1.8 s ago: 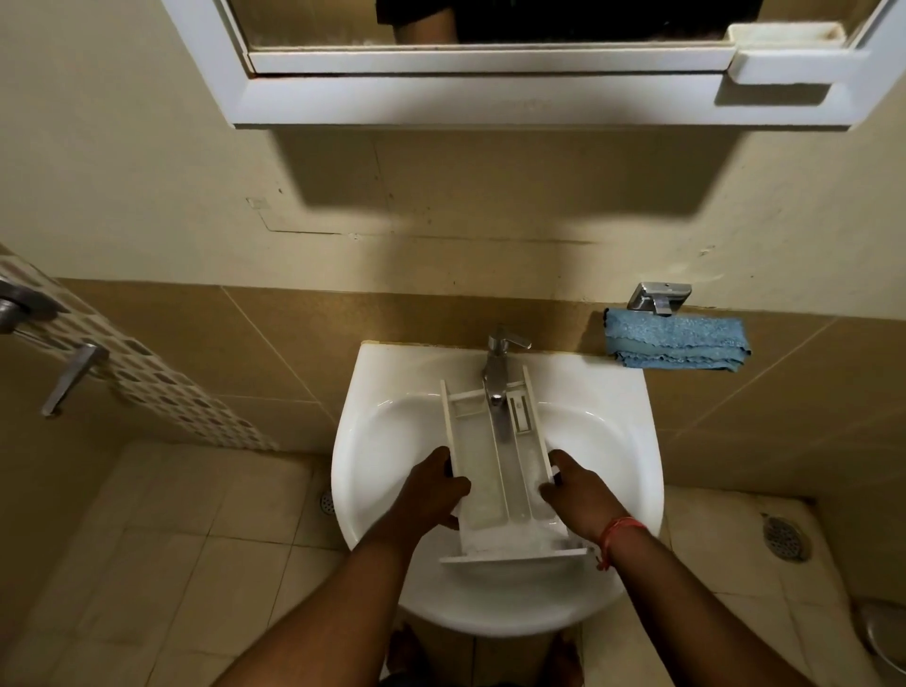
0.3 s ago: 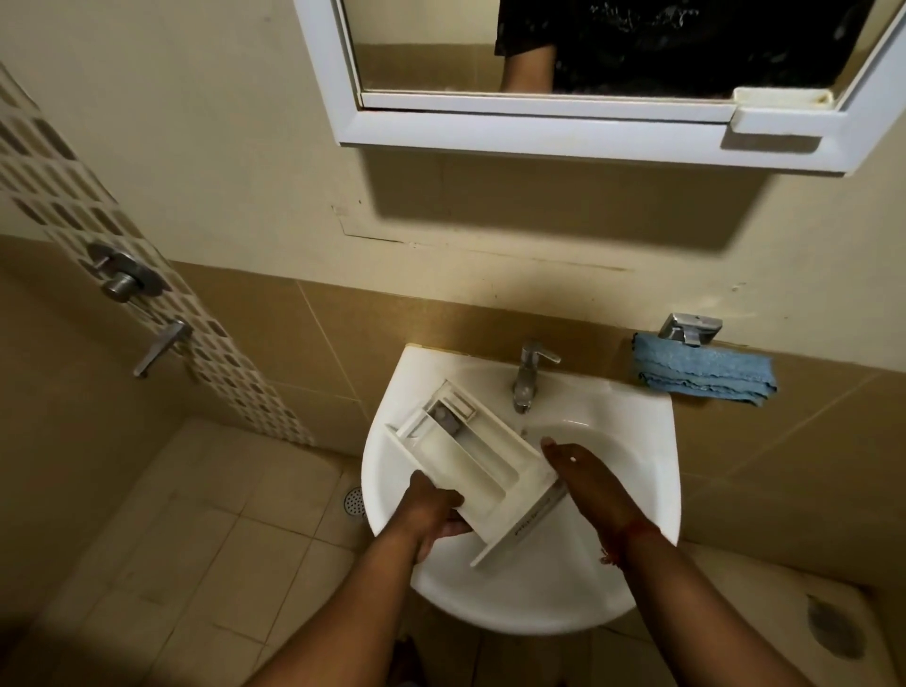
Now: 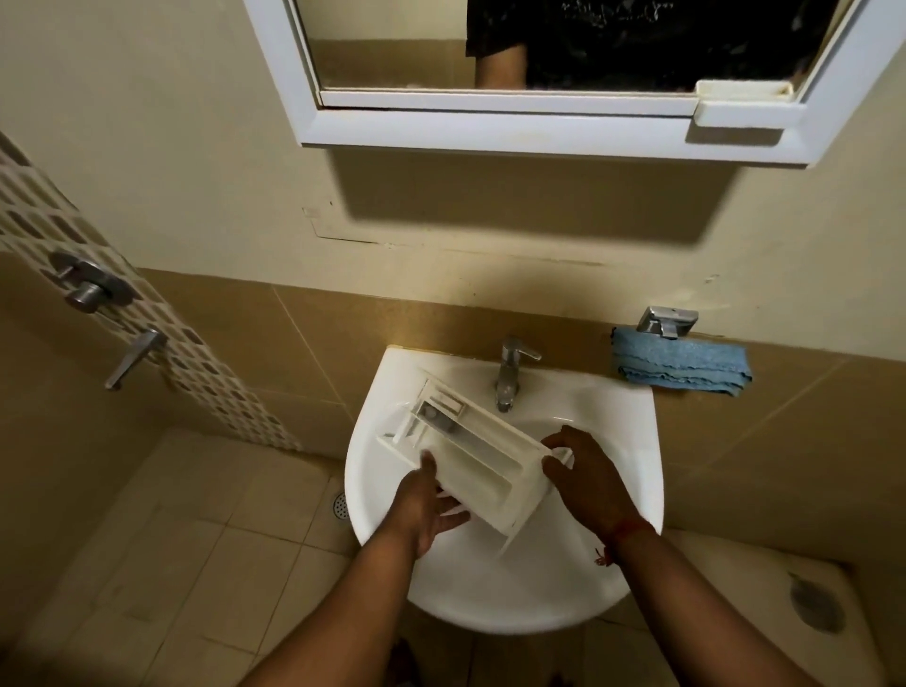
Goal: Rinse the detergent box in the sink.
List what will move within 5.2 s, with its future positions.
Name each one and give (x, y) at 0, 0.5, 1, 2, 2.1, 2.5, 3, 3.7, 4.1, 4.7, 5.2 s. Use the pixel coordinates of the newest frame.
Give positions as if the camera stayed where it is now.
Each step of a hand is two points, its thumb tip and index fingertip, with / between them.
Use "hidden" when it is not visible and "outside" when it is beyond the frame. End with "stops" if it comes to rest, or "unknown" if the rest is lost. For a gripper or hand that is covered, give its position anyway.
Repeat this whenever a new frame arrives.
white Whirlpool detergent drawer: (476, 459) (472, 456) (474, 460) (493, 477) (493, 475) (484, 477) (482, 477) (484, 470) (495, 472) (481, 470) (494, 471)
left hand: (432, 454)/(450, 467) (382, 425)/(397, 423) (388, 441)/(392, 435) (441, 440)/(429, 416) (441, 439)/(429, 417) (427, 423)/(434, 416) (435, 430)/(431, 422) (438, 421)/(433, 412) (431, 423)/(441, 416) (435, 418)/(429, 410) (432, 419)/(431, 412)
right hand: (546, 461)/(542, 447) (543, 495)/(573, 432) (539, 480)/(539, 444) (568, 489)/(574, 483) (570, 465)/(570, 451) (503, 409)/(499, 395) (498, 472)/(508, 448) (479, 439)/(489, 434) (436, 438)/(420, 415) (508, 421)/(498, 411) (477, 482)/(452, 449)

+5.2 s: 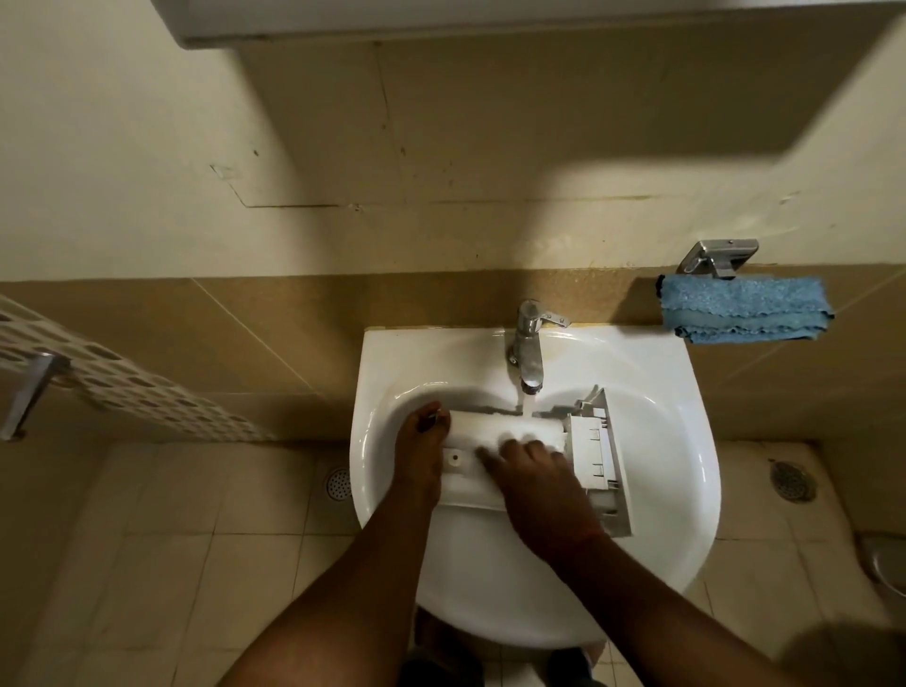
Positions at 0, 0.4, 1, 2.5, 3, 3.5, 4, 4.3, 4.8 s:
white Whirlpool detergent drawer: (527, 459) (526, 464) (525, 464) (529, 478) (530, 470) (533, 471) (541, 467) stops
left hand: (443, 413)/(438, 402) (446, 420)/(442, 411) (446, 416)/(440, 407) (452, 496)/(413, 494) (427, 471)/(428, 456) (452, 425)/(453, 426) (448, 426)/(454, 420) (445, 425)/(451, 415) (441, 424)/(442, 412)
right hand: (515, 482)/(478, 448) (508, 429)/(494, 430) (541, 509)/(530, 503) (594, 489)/(623, 466) (593, 480)/(599, 477) (538, 412)/(533, 410) (481, 490)/(474, 440) (506, 462)/(489, 434) (509, 457)/(491, 432)

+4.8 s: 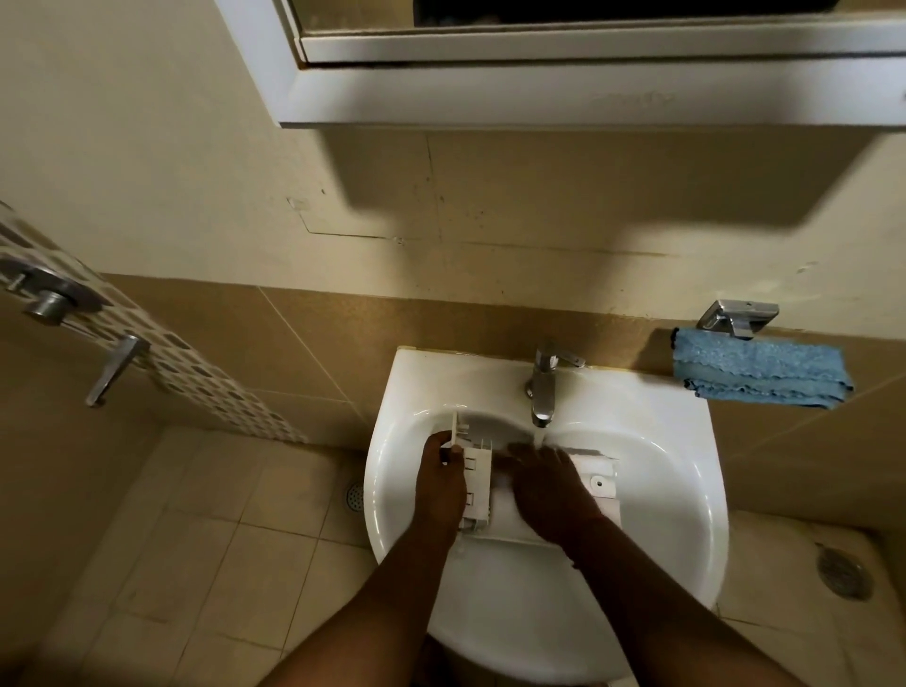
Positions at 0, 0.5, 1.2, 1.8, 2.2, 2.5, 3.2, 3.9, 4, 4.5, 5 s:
white Whirlpool detergent drawer: (538, 494) (535, 493) (542, 495) (578, 509) (583, 515) (552, 516) (478, 499) (496, 482) (508, 499) (530, 509) (525, 507)
left hand: (452, 443)/(455, 432) (451, 443)/(455, 431) (451, 446)/(453, 433) (489, 476)/(495, 467) (510, 457)/(509, 475) (485, 458)/(485, 469) (425, 469)/(440, 480) (438, 465)/(449, 492) (431, 454)/(452, 480) (490, 432)/(498, 460) (498, 473)/(502, 474)
right hand: (514, 485)/(500, 459) (515, 469)/(515, 443) (602, 453)/(604, 460) (634, 438)/(650, 439) (606, 476)/(623, 457) (560, 491)/(567, 459) (483, 510)/(451, 480) (550, 486)/(509, 502) (548, 494)/(510, 508) (586, 527)/(549, 531) (595, 508)/(600, 479)

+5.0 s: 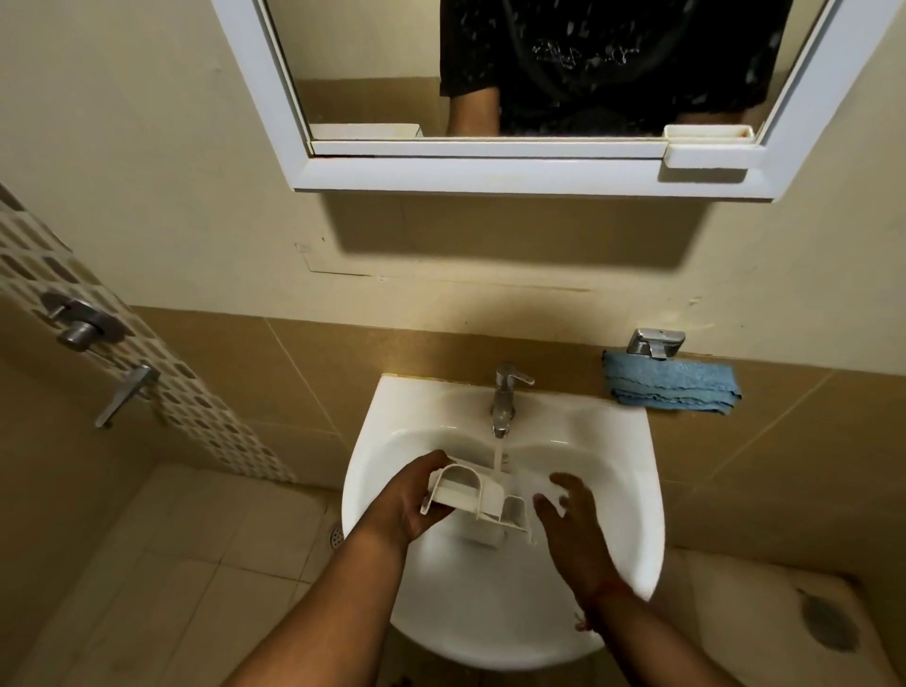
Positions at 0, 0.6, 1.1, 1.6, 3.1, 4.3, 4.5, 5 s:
white Whirlpool detergent drawer: (478, 499) (475, 521) (448, 532) (418, 491) (542, 458) (515, 488) (514, 484) (496, 495)
left hand: (456, 469)/(460, 470) (456, 478)/(468, 498) (427, 493)/(427, 487) (402, 484)/(400, 454) (476, 465)/(490, 446) (459, 434)/(475, 440) (452, 429)/(469, 438) (427, 454)/(450, 459)
right hand: (536, 499)/(541, 475) (508, 515)/(500, 519) (480, 533)/(471, 525) (462, 525)/(458, 493) (591, 451)/(575, 442) (577, 437)/(556, 448) (575, 433)/(557, 441) (526, 400)/(522, 396)

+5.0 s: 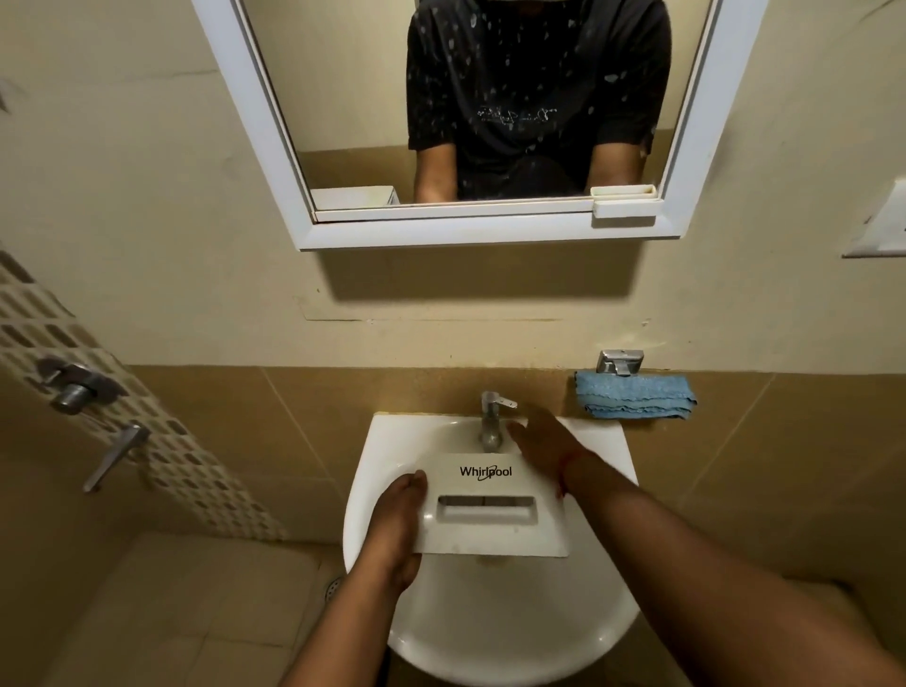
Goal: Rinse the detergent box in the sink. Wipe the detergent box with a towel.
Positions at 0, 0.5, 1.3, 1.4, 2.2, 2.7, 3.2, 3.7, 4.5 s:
white Whirlpool detergent drawer: (488, 509) (469, 521) (497, 471) (502, 469) (506, 459) (506, 451) (503, 465) (525, 485) outside
blue towel: (634, 395) (634, 395) (634, 395) (634, 395) (634, 395) (634, 395) (655, 395) (592, 393) (329, 686)
left hand: (423, 475)/(444, 479) (402, 490)/(422, 498) (435, 446)/(448, 433) (446, 445)/(454, 429) (448, 426)/(452, 416) (445, 421)/(443, 410) (448, 446)/(444, 435) (471, 468)/(470, 458) outside
right hand: (509, 420)/(505, 417) (469, 427)/(468, 426) (542, 449)/(539, 422) (549, 439)/(544, 413) (551, 426)/(552, 405) (550, 422)/(551, 395) (580, 389)/(589, 378) (635, 428)/(622, 407) outside

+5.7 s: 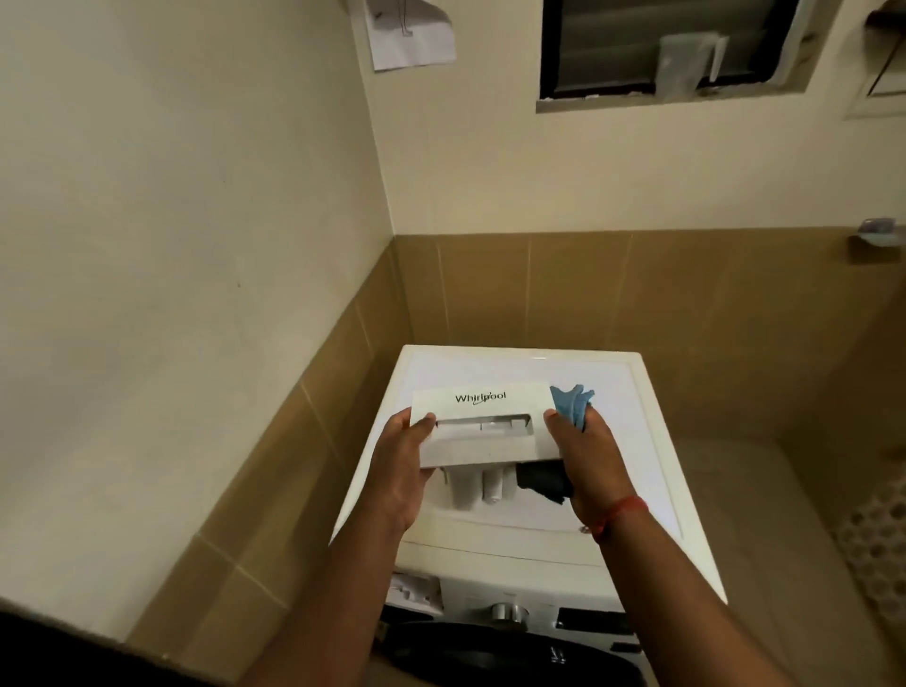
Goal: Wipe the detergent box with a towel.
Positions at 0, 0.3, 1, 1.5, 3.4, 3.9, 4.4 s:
white Whirlpool detergent drawer: (484, 438) (474, 416) (458, 394) (454, 390) (461, 396) stops
blue towel: (562, 443) (541, 416) (512, 397) (469, 347) (454, 374) stops
left hand: (433, 420)/(430, 407) (406, 434)/(415, 407) (437, 409)/(413, 345) (439, 405)/(415, 345) (454, 401)/(459, 375) (462, 412)/(468, 383) (453, 410)/(459, 383)
right hand: (549, 414)/(546, 396) (536, 387)/(534, 381) (522, 380)/(516, 370) (489, 359)/(485, 349) (491, 407)/(464, 381) (501, 403)/(473, 378) (493, 403)/(466, 380)

